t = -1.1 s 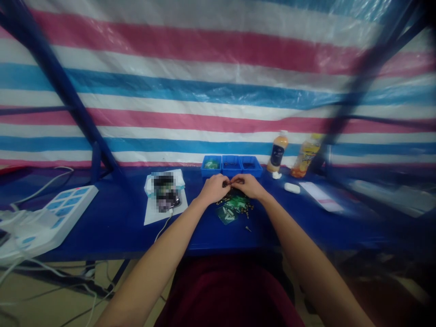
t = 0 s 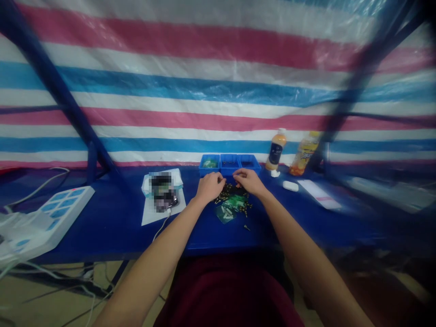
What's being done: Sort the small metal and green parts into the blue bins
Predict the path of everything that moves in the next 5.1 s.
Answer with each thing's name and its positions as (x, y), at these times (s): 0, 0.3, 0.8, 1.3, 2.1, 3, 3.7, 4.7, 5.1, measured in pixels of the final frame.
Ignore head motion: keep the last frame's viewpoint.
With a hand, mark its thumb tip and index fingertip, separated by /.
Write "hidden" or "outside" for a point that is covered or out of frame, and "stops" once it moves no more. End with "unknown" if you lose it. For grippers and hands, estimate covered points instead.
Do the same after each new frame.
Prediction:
small dark metal part: (234, 175) (232, 175) (233, 175) (231, 174) (234, 173) (239, 167) (242, 169) (230, 175) (238, 170)
left hand: (225, 180)/(223, 183) (228, 174)/(226, 174) (232, 176)/(228, 175) (231, 175)/(228, 174) (228, 172)/(226, 173) (222, 166)/(220, 179) (223, 170)/(219, 181) (229, 174)/(225, 182) (225, 168)/(227, 174)
right hand: (234, 177)/(233, 177) (232, 176)/(233, 174) (232, 173)/(234, 172) (231, 173)/(233, 180) (232, 172)/(234, 176) (238, 166)/(240, 175) (241, 167)/(244, 174) (231, 176)/(229, 178) (240, 169)/(243, 175)

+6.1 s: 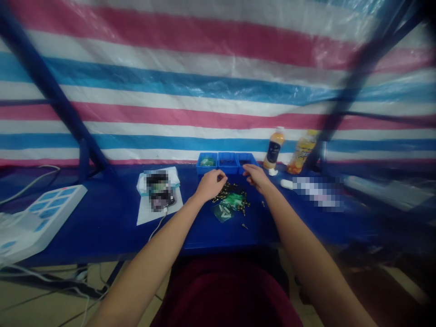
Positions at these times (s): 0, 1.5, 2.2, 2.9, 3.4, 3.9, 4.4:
right hand: (243, 165)/(243, 166) (236, 185)/(234, 182) (236, 184)/(233, 184) (233, 183)/(232, 182) (234, 180)/(232, 180) (231, 178)/(235, 177) (232, 177)/(229, 173)

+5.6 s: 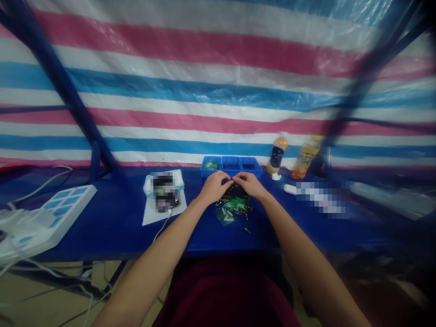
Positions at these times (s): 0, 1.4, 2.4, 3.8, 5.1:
small dark metal part: (232, 179) (244, 169) hidden hidden hidden
right hand: (233, 178)/(234, 183) (244, 168)/(250, 175) (235, 186)/(236, 183) (232, 189)/(233, 188) (234, 187)/(234, 189)

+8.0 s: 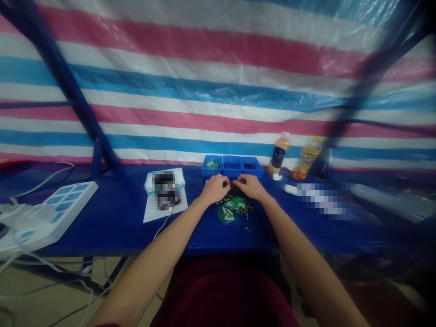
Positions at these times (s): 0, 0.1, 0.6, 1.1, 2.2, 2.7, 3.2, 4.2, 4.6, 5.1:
small dark metal part: (233, 183) (232, 183) (233, 181) (233, 182) (233, 181) (233, 181) (233, 182) (253, 167) hidden hidden
right hand: (234, 182)/(238, 186) (234, 183)/(237, 186) (235, 182)/(234, 183) (234, 183)/(235, 184) (235, 181)/(240, 187) (234, 181)/(239, 187) (234, 182)/(239, 187) (253, 165)/(252, 172) (249, 175)/(247, 174) (258, 182)/(258, 179)

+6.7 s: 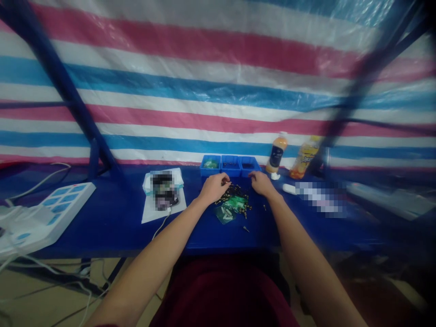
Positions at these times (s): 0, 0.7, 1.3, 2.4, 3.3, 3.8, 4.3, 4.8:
right hand: (252, 179)/(247, 177) (249, 168)/(250, 166) (233, 182)/(232, 184) (236, 189)/(236, 188) (236, 178)/(235, 176) (233, 178)/(233, 180) (234, 175)/(236, 182) (239, 183)/(235, 182)

